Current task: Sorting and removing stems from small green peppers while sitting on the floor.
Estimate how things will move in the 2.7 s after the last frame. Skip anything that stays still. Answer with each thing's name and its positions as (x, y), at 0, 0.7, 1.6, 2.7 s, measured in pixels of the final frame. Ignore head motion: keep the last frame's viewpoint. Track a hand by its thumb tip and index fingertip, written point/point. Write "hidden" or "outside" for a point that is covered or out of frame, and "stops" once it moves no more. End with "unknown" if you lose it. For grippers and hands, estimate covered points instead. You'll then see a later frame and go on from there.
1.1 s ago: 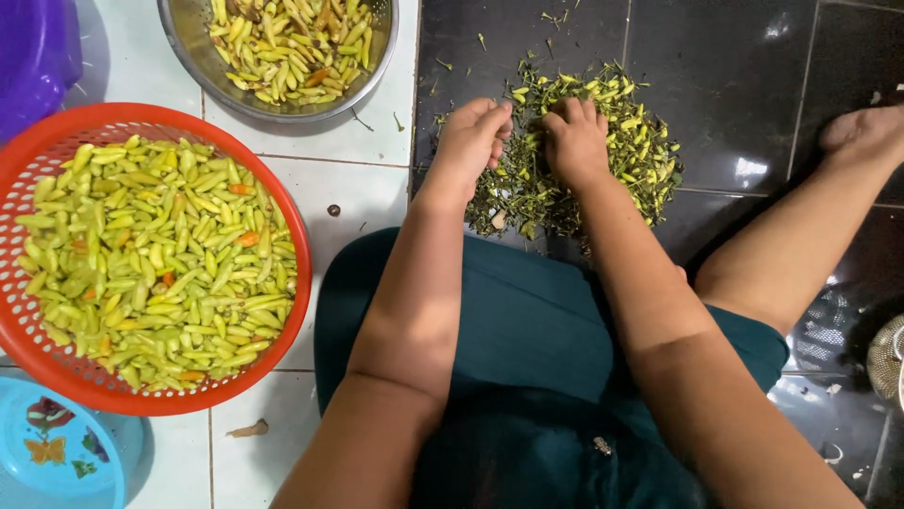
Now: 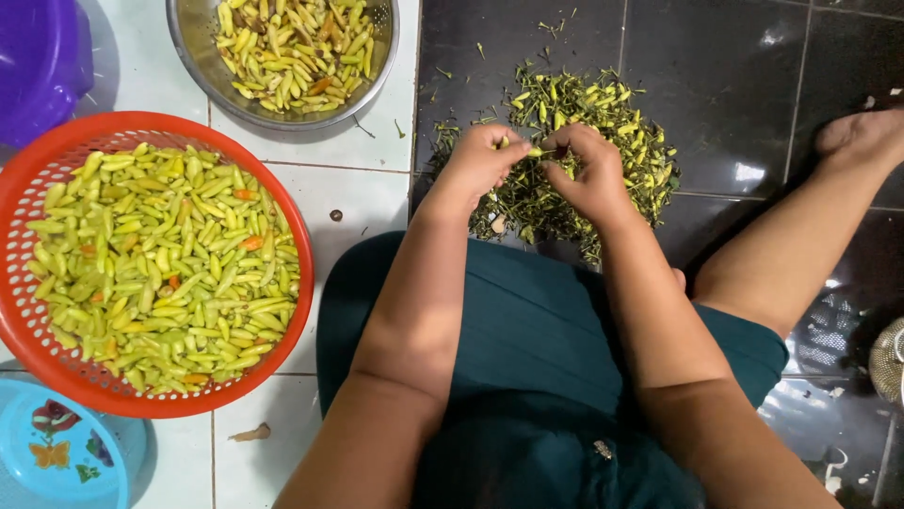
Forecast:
small green pepper: (535, 151) (528, 136) (527, 127) (522, 130)
left hand: (526, 145)/(523, 155) (514, 132)/(517, 140) (517, 127)/(510, 135) (513, 129)/(515, 133)
right hand: (542, 164)/(547, 152) (536, 133)/(548, 139) (528, 132)/(540, 124) (536, 129)/(538, 142)

